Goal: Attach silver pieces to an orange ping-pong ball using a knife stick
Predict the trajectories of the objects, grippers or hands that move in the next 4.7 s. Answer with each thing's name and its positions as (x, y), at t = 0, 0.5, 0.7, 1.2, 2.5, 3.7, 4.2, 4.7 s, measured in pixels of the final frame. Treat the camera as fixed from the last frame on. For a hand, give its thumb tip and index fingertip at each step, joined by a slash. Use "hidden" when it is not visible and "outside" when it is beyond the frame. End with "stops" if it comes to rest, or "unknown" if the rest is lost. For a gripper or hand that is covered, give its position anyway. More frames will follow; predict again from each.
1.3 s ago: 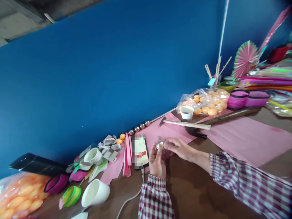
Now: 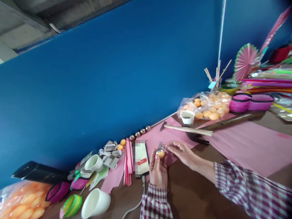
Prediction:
left hand: (157, 155)/(155, 149) (159, 155)/(156, 149) (159, 155)/(156, 148) (160, 156)/(156, 150) (164, 156)/(158, 147) stops
right hand: (168, 147)/(167, 148) (168, 151)/(167, 151) (168, 151)/(166, 152) (167, 151)/(166, 151) (166, 154)/(165, 157) (165, 155)/(166, 158) (165, 156)/(160, 148) (165, 155)/(161, 147)

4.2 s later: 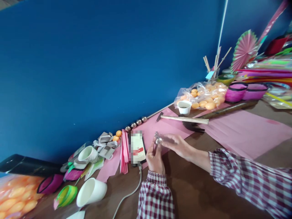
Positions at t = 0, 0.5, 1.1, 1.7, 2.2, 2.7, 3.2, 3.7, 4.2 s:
orange ping-pong ball with silver tacks: (159, 141) (159, 141) (158, 141) (158, 143) (156, 144) (155, 144) (155, 145) (155, 145) (152, 145)
small hammer with light wooden handle: (183, 119) (183, 119) (183, 119) (183, 119) (182, 120) (184, 151) (186, 148) (185, 151) (187, 149)
left hand: (160, 144)/(155, 138) (160, 144)/(155, 138) (160, 144)/(155, 138) (157, 143)/(154, 138) (153, 145)/(151, 140) (151, 144)/(152, 142) (151, 144)/(153, 142) (151, 145)/(153, 143) (151, 146)/(152, 145)
right hand: (162, 143)/(157, 137) (162, 143)/(157, 136) (162, 141)/(158, 137) (167, 140)/(162, 134) (192, 122)/(184, 120) (213, 169)/(195, 156) (214, 167)/(195, 151) (214, 168)/(197, 152) (215, 172)/(198, 154)

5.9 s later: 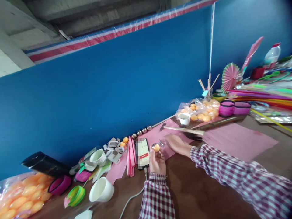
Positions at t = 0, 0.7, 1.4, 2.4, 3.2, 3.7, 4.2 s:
orange ping-pong ball with silver tacks: (156, 148) (158, 147) (161, 147) stops
left hand: (153, 149)/(153, 145) (155, 148)/(153, 144) (160, 148)/(157, 143) stops
right hand: (166, 140)/(166, 144) (167, 142)/(167, 144) (167, 143)/(165, 145) (166, 146)/(166, 148) stops

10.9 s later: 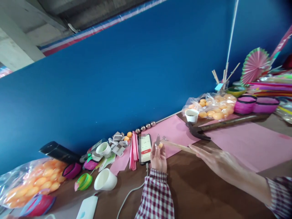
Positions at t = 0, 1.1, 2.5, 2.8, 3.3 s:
small hammer with light wooden handle: (181, 147) (182, 145) (183, 144) (183, 145) (187, 128)
right hand: (204, 153)/(192, 145) (204, 152)/(193, 143) (203, 152)/(193, 143) (203, 152)/(193, 143) (201, 131)/(191, 126)

